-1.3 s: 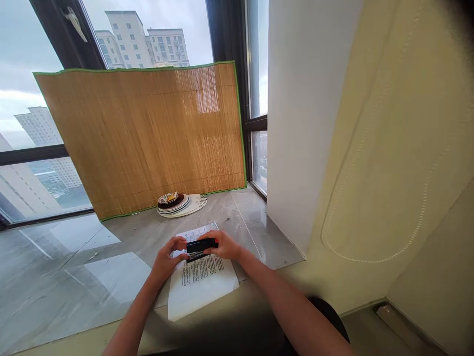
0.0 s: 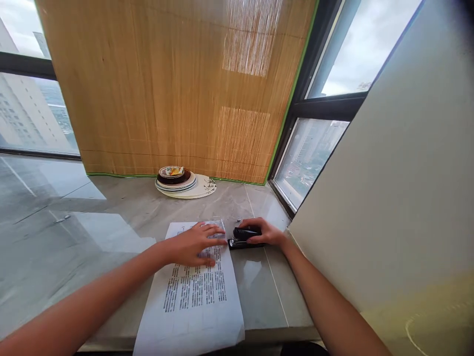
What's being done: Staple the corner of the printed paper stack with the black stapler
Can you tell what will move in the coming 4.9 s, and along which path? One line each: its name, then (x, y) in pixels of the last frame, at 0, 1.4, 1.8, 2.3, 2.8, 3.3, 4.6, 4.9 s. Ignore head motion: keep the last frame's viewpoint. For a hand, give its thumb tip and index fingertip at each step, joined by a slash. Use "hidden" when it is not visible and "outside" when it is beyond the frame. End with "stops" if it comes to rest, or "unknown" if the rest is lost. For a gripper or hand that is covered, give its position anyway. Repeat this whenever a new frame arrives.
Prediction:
black stapler: (246, 237) (219, 222) (226, 224) (236, 208) (220, 252) (219, 246) stops
printed paper stack: (193, 287) (209, 256) stops
left hand: (216, 265)/(229, 247) (217, 269)/(228, 251) (216, 269)/(233, 249) (214, 237)/(221, 236) (193, 208)/(197, 213) (183, 202)/(187, 204) (183, 211)/(188, 211) (184, 210)/(186, 211)
right hand: (246, 244)/(238, 233) (236, 235)/(222, 225) (238, 238)/(226, 226) (244, 219)/(249, 215) (231, 271)/(231, 259) (219, 228)/(216, 216) (214, 232)/(211, 223) (211, 229)/(208, 223)

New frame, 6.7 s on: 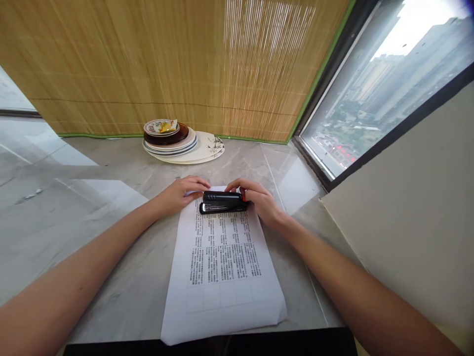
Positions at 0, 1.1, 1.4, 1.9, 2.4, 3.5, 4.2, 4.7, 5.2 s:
black stapler: (224, 202) (224, 189) (224, 188) (223, 204) (216, 208) (225, 208) stops
small strip of staples: hidden hidden hidden hidden hidden (250, 295) (244, 285) (235, 278) (256, 176)
left hand: (203, 193)/(211, 195) (197, 192)/(209, 177) (199, 185)/(209, 177) (191, 169)/(199, 168) (205, 200)/(210, 196) (179, 174)/(181, 175) (176, 180)/(178, 180) (182, 172)/(188, 173) (194, 177)/(197, 173)
right hand: (244, 198)/(228, 194) (234, 198)/(214, 198) (235, 194)/(218, 194) (223, 211)/(221, 197) (218, 207)/(199, 204) (264, 324)/(255, 307) (248, 292)/(244, 298) (242, 286)/(236, 283) (259, 179)/(254, 177)

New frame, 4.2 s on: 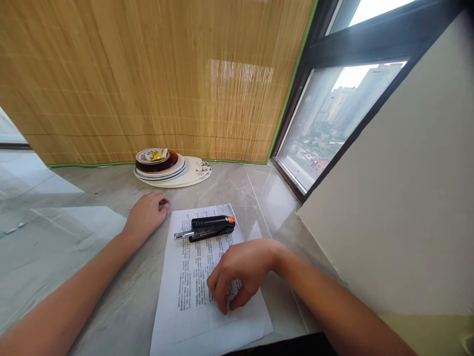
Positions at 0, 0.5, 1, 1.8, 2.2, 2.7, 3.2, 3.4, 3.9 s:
black stapler: (212, 227) (212, 227) (212, 227) (216, 219) stops
small strip of staples: (230, 302) (221, 293) (241, 195) stops
left hand: (166, 204)/(169, 204) (172, 197)/(178, 196) (184, 201)/(187, 196) (189, 207)/(191, 203) (191, 208)/(193, 206) (199, 224)/(200, 209) (199, 226)/(198, 214) stops
right hand: (234, 309)/(231, 315) (227, 301)/(222, 300) (244, 198)/(240, 196) (213, 225)/(210, 212) stops

